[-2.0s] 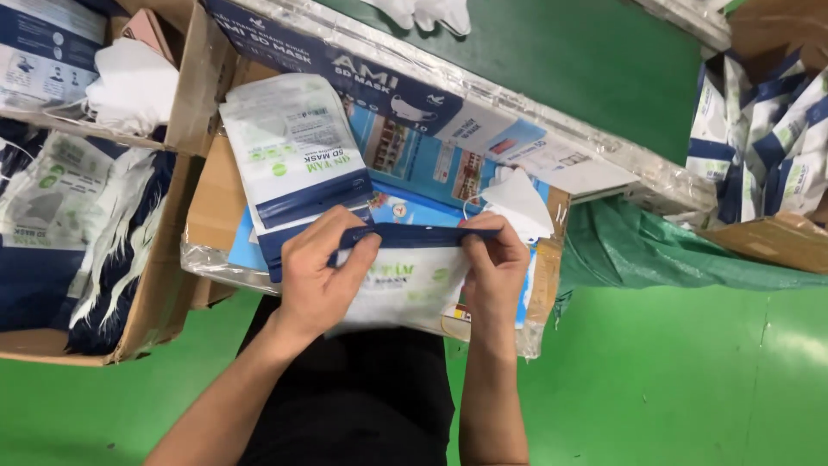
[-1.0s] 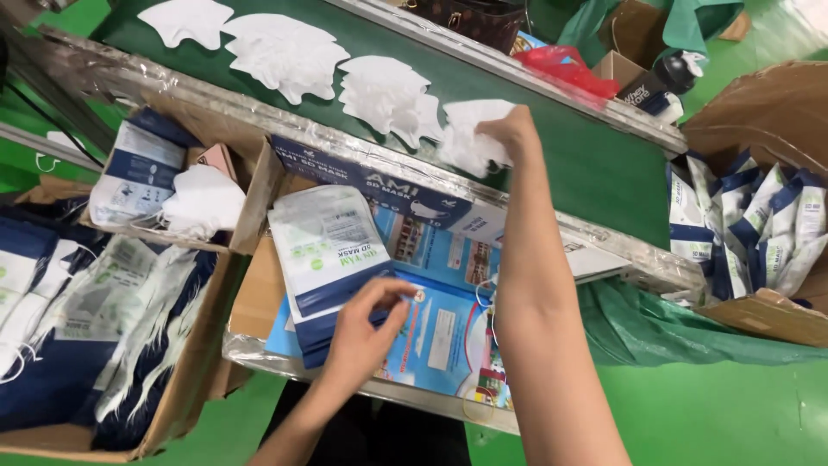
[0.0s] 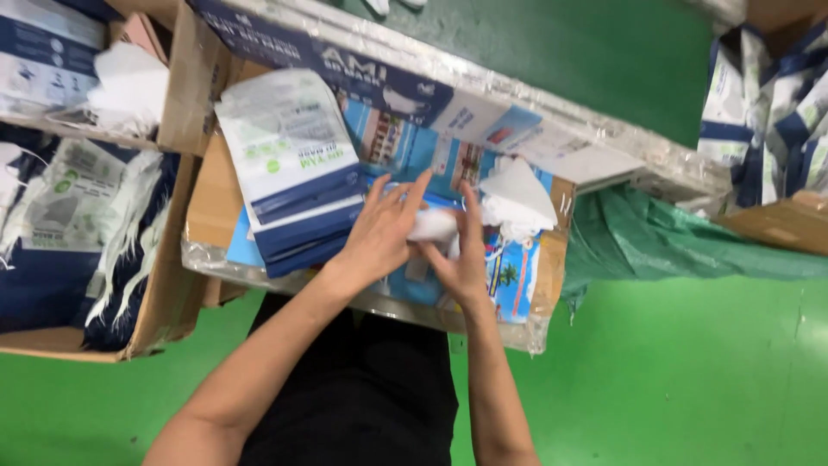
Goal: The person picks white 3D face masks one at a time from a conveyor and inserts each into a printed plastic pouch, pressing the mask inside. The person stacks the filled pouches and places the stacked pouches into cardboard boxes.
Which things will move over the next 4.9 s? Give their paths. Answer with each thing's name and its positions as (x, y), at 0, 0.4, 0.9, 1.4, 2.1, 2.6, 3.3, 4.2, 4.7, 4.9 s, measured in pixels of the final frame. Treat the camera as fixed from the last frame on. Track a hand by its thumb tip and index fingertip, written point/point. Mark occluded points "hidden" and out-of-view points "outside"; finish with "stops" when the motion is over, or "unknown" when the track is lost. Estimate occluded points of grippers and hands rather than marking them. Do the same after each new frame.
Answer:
bunch of white masks: (433, 225) (457, 213) (346, 214) (382, 234) hidden hidden hidden hidden hidden hidden
navy and white printed pouch: (290, 145) (273, 147) (284, 152) (355, 141) (358, 157) (389, 180) (411, 246) (775, 35) stops
bunch of white masks: (388, 4) (388, 4) (388, 4) (388, 4) (388, 4) (388, 4) (388, 4) outside outside outside
left hand: (417, 237)/(430, 171) (357, 210)/(352, 177) (309, 210)/(312, 195) (354, 226)/(348, 218) (370, 224)/(372, 210) (371, 236)/(339, 190) (374, 231)/(364, 243) (317, 219)/(324, 212) (341, 206)/(346, 188) (412, 157)/(345, 32)
right hand: (414, 243)/(460, 182) (485, 226)/(476, 207) (359, 191)/(369, 167) (404, 196)/(414, 179) (419, 218)/(424, 201) (445, 207)/(445, 192) (467, 218)/(473, 223) outside outside (400, 19)/outside

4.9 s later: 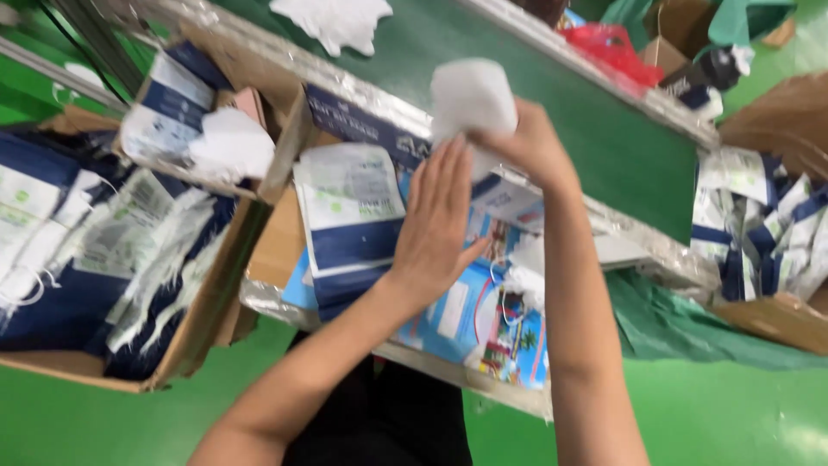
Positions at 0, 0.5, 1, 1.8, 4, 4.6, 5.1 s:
bunch of white masks: (471, 106) (466, 297) (458, 278) (389, 281) hidden hidden hidden
navy and white printed pouch: (352, 207) (352, 207) (352, 207) (379, 204) (385, 336) hidden hidden
left hand: (487, 235)/(465, 148) (463, 311)/(476, 253) (436, 280)/(444, 240) (382, 262)/(388, 249) (390, 322)/(380, 309) (350, 269)/(348, 253) (340, 212)/(340, 201)
right hand: (474, 137)/(475, 111) (473, 310)/(496, 271) (478, 293)/(484, 274) (414, 259)/(429, 256) unknown

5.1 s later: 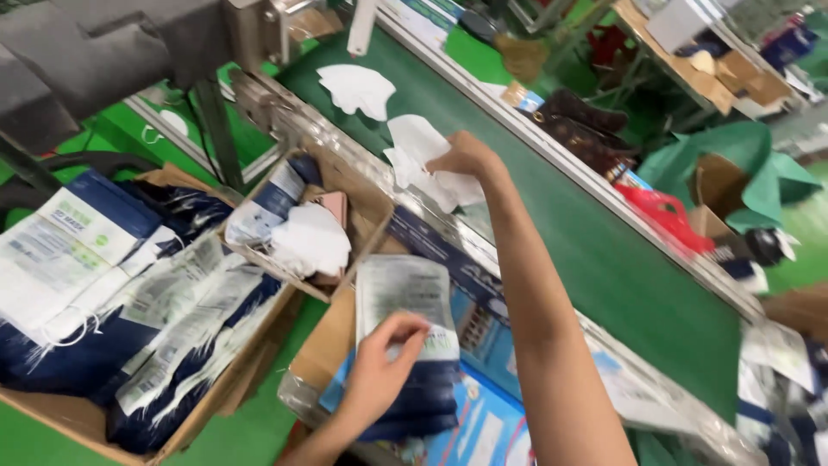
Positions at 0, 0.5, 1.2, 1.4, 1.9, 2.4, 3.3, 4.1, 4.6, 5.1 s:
bunch of white masks: (427, 162) (553, 390) (529, 428) (525, 426) (445, 397) (481, 434) hidden hidden hidden hidden
navy and white printed pouch: (406, 308) (406, 308) (406, 308) (406, 308) (411, 312) (479, 334) (476, 387) outside outside outside
left hand: (421, 336)/(423, 326) (529, 385)/(555, 362) (524, 435)/(548, 381) (513, 428)/(533, 385) (429, 379)/(435, 372) (472, 410)/(476, 394) (487, 429)/(486, 415) outside outside (520, 446)/(526, 437)
right hand: (429, 168)/(446, 144) (581, 412)/(605, 367) (515, 453)/(559, 409) (527, 436)/(537, 418) (466, 390)/(473, 374) (502, 408)/(511, 390) (489, 450)/(489, 438) outside outside outside/(662, 441)

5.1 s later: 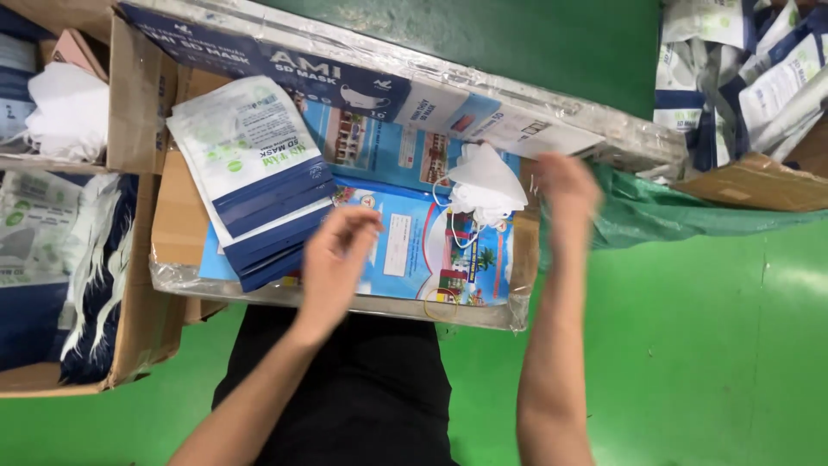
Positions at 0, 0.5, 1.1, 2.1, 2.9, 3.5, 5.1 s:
bunch of white masks: (486, 184) (453, 206) (431, 223) (333, 197) (346, 227) hidden hidden
navy and white printed pouch: (252, 155) (252, 155) (252, 155) (272, 128) (305, 163) (391, 151) (490, 190)
left hand: (372, 229)/(377, 217) (431, 236)/(414, 167) (408, 231)/(410, 168) (234, 185)/(225, 184) (277, 216)/(272, 203) (283, 244)/(284, 223) (111, 279)/(99, 270)
right hand: (556, 168)/(548, 148) (450, 217)/(459, 185) (421, 250)/(441, 188) (303, 168)/(302, 158) (343, 235)/(340, 213) (331, 239)/(332, 208) (449, 244)/(444, 232)

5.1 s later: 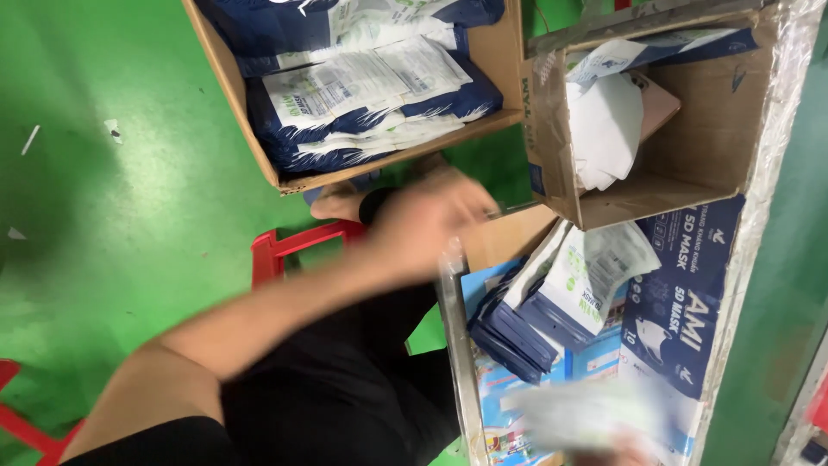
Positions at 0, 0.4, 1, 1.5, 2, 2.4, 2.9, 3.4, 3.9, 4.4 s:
fanned stack of printed pouches: (564, 295) (564, 295) (564, 295) (564, 295) (564, 295) (564, 295) (571, 261) (569, 276) outside outside
bundle of printed pouches: (369, 84) (378, 81) (405, 66) (411, 51) (405, 65) (409, 61) (401, 75) (380, 122) (591, 334) (716, 353)
left hand: (473, 233)/(477, 215) (322, 115)/(315, 95) (403, 109)/(392, 74) (378, 62)/(380, 38) (421, 129)/(424, 105) (375, 81)/(369, 47) (362, 78)/(353, 59) (315, 103)/(327, 105) (563, 298)/(595, 334) (647, 306)/(688, 361)

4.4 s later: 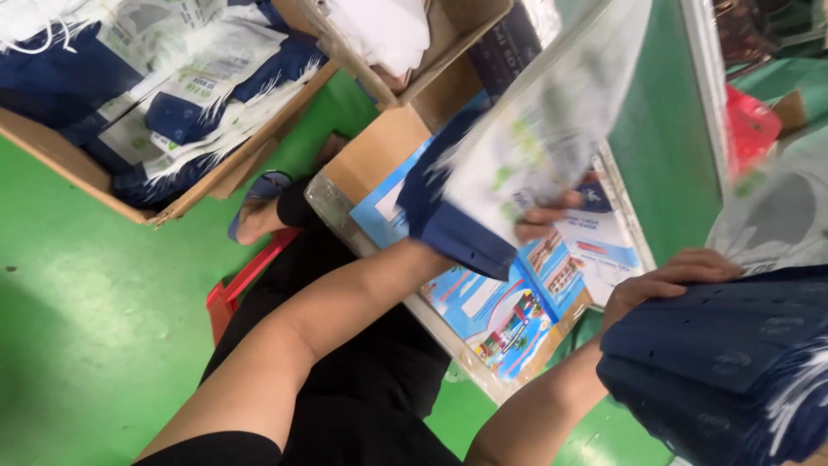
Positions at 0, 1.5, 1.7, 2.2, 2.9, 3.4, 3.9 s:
fanned stack of printed pouches: (744, 311) (449, 186) (464, 198) (418, 136) (433, 141) (432, 131) (457, 129)
bundle of printed pouches: (524, 149) (350, 169) stops
bundle of printed pouches: (213, 80) (213, 80) (213, 80) (213, 80) (213, 80) (213, 80) (224, 19)
left hand: (502, 162)/(551, 195) (455, 191)/(459, 166) (443, 190)/(453, 165) (407, 113)/(395, 76) (439, 111)/(424, 78) (439, 131)/(415, 87) (249, 42)/(233, 0)
right hand: (632, 273)/(617, 241) (489, 211)/(502, 190) (538, 222)/(504, 205) (473, 169)/(480, 149) (479, 180)/(485, 151) (483, 178)/(485, 154) (514, 202)/(509, 190)

